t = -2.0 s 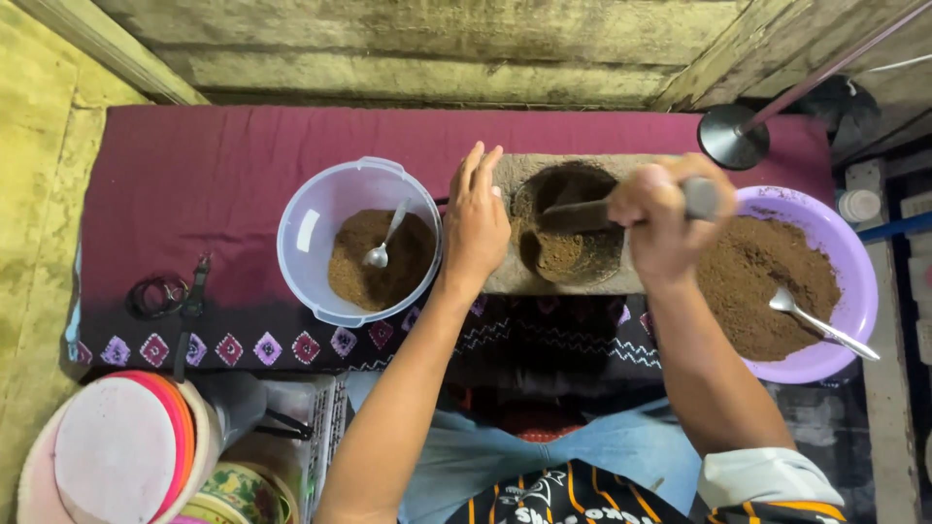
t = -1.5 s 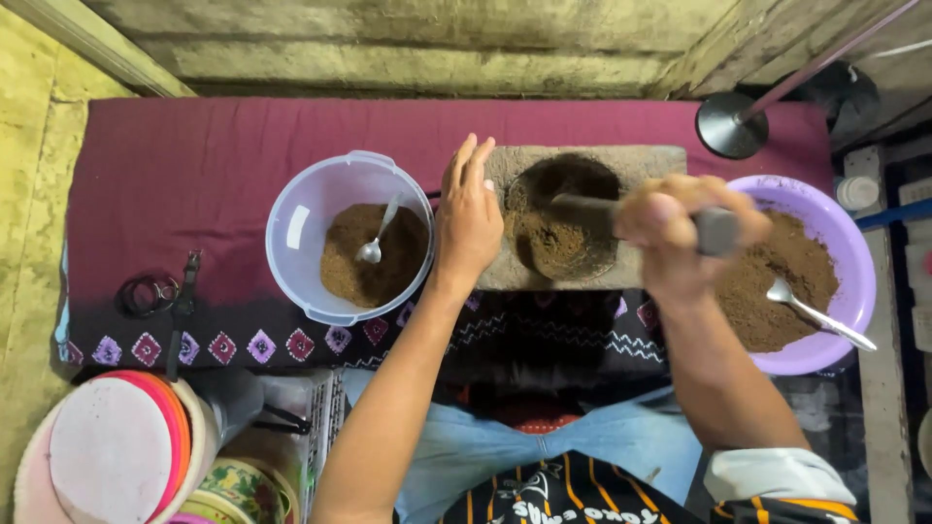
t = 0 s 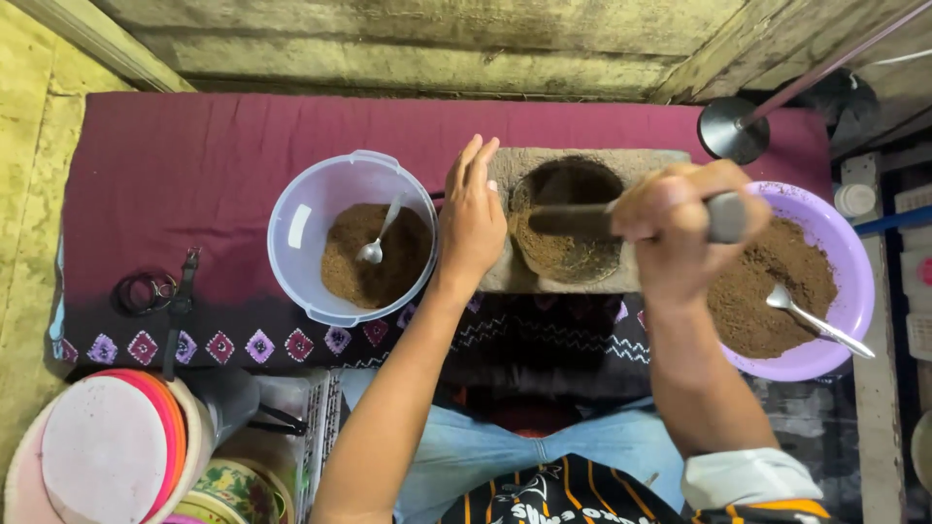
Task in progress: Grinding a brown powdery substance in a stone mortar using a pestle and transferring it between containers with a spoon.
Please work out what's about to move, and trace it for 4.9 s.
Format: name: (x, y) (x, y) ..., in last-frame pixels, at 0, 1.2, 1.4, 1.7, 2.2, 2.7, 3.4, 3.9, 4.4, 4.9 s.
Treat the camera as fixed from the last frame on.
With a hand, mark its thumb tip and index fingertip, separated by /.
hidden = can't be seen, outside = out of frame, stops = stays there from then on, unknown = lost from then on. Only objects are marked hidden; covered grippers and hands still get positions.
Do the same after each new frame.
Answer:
dark cylindrical pestle: (617, 220) (612, 215) (621, 232) (624, 230) (627, 224) (609, 203) (609, 207) (640, 195) (611, 191) (612, 188)
right hand: (645, 177)/(641, 216) (636, 169)/(636, 208) (641, 190)/(640, 228) (664, 205)/(668, 235) (655, 199)/(656, 233) (628, 161)/(630, 202) (639, 151)/(641, 191) (671, 130)/(675, 176) (632, 134)/(630, 176) (635, 125)/(635, 168)

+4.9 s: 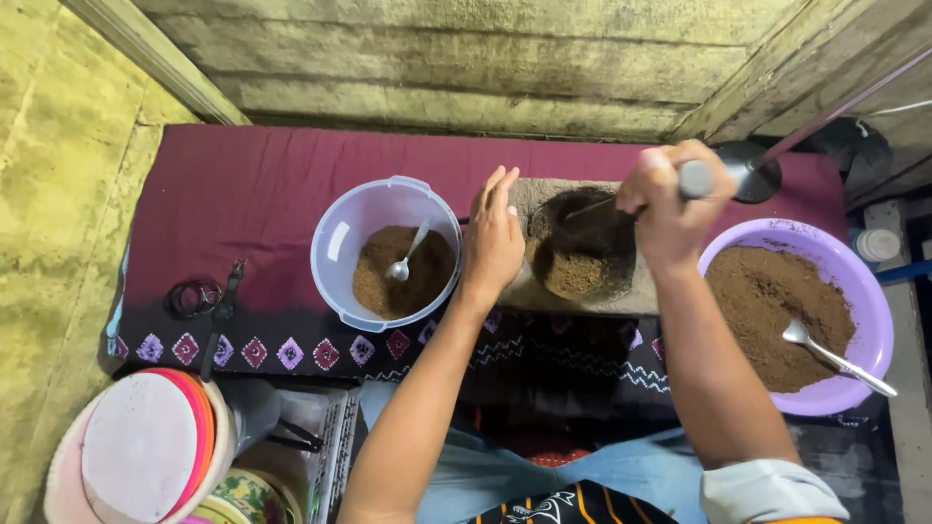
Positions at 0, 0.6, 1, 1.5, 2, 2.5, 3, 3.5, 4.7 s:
dark cylindrical pestle: (620, 207) (559, 236) (590, 244) (596, 266) (575, 261) (613, 232) (625, 240) (589, 241) (604, 235)
left hand: (507, 209)/(515, 167) (568, 182)/(559, 190) (598, 191)/(577, 237) (609, 221)/(584, 266) (598, 218)/(578, 264) (645, 189)/(630, 232) (672, 197)/(647, 239) (623, 198)/(602, 240) (638, 182)/(623, 220)
right hand: (640, 152)/(642, 190) (653, 226)/(653, 182) (649, 234)/(656, 201) stops

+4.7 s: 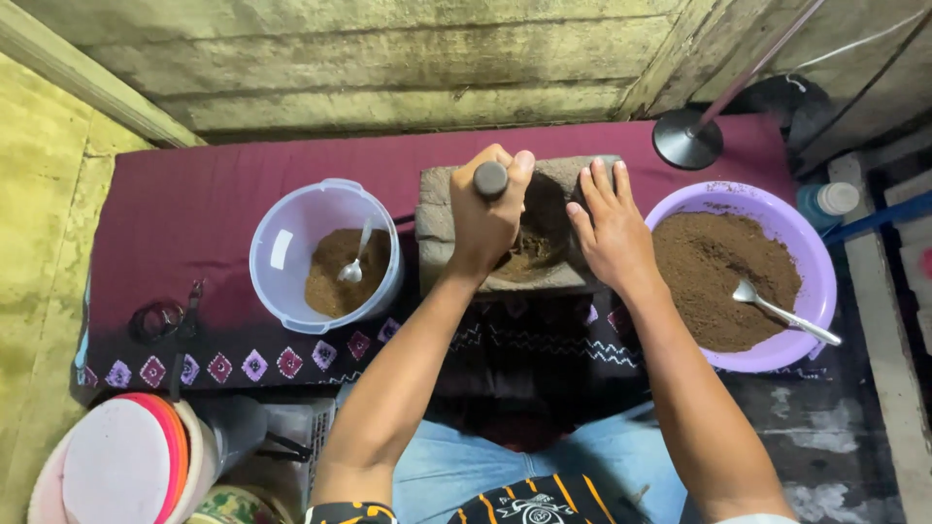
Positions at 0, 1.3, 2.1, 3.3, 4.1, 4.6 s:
dark cylindrical pestle: (502, 211) (489, 239) (512, 205) (498, 216) (481, 223) (496, 190)
left hand: (525, 155)/(520, 194) (492, 191)/(488, 229) (535, 156)/(529, 199) (515, 158)/(509, 196) (499, 171)/(489, 218) (497, 140)/(497, 179)

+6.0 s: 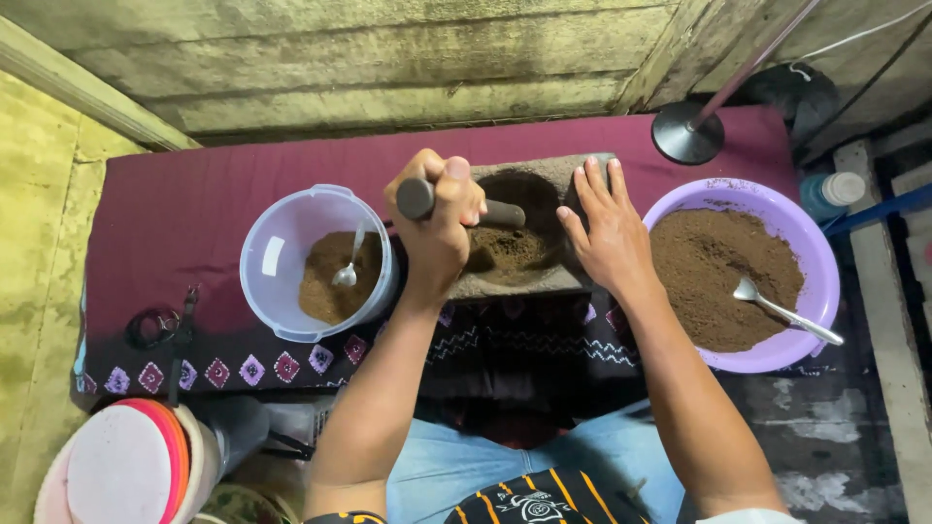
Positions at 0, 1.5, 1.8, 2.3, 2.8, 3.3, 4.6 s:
dark cylindrical pestle: (470, 208) (495, 236) (495, 239) (474, 235) (484, 223) (462, 213) (481, 216)
left hand: (467, 159)/(466, 208) (510, 194)/(504, 236) (511, 197)/(503, 245) (483, 200)/(472, 250) (495, 185)/(492, 231) (461, 169)/(459, 215) (494, 179)/(487, 221)
right hand: (560, 213)/(578, 173) (580, 214)/(576, 172) stops

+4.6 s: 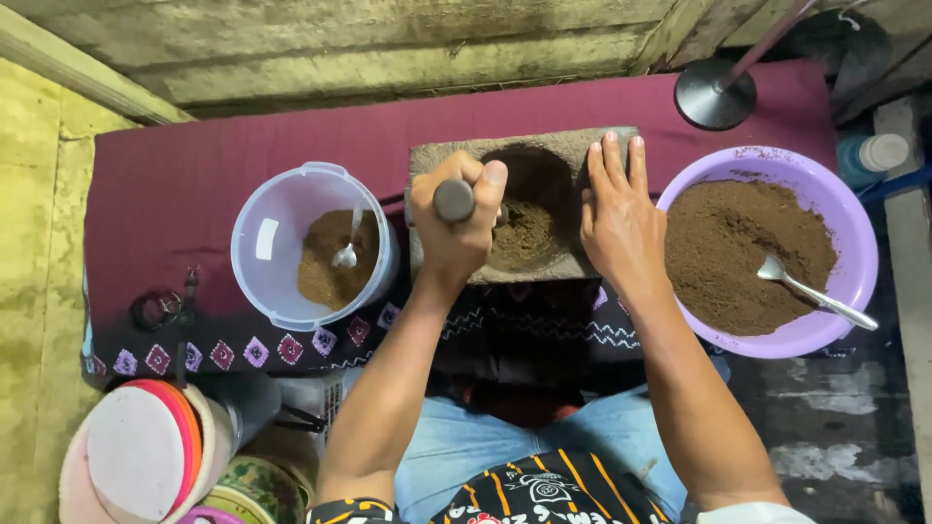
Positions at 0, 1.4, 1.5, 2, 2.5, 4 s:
dark cylindrical pestle: (478, 208) (475, 214) (462, 200) (483, 193) (449, 230) (490, 236)
left hand: (492, 166)/(485, 213) (477, 161)/(474, 209) (465, 152)/(456, 208) (493, 140)/(489, 194) (462, 191)/(447, 241) (506, 201)/(486, 245)

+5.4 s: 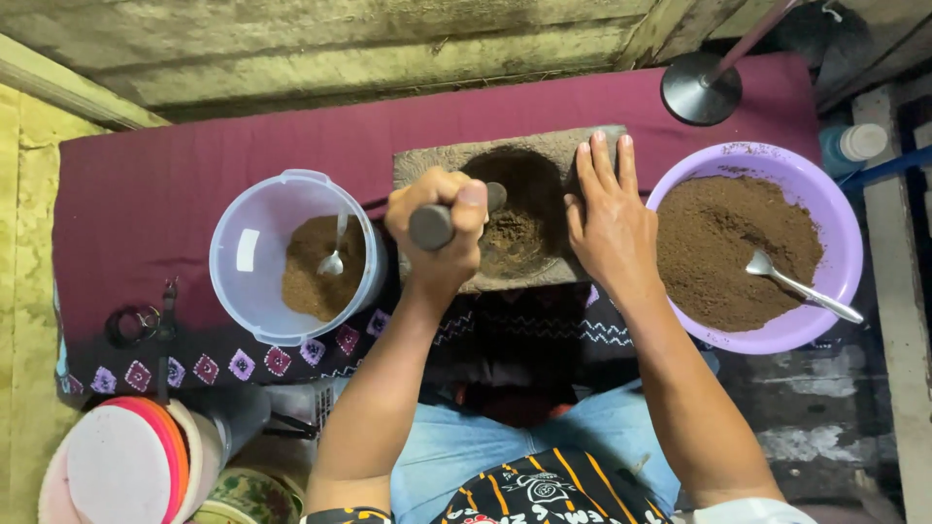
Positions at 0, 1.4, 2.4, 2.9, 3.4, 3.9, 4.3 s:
dark cylindrical pestle: (467, 210) (484, 198) (489, 231) (481, 220) (501, 220) (478, 232) (473, 247)
left hand: (484, 179)/(466, 228) (495, 161)/(488, 209) (495, 186)/(492, 230) (484, 162)/(486, 208) (531, 175)/(519, 220) (486, 201)/(483, 247) (472, 209)/(469, 252)
right hand: (568, 204)/(579, 148) (568, 202)/(578, 148) (586, 201)/(578, 149) (587, 200)/(578, 147) (583, 200)/(579, 148) (579, 201)/(579, 147) (574, 201)/(578, 146)

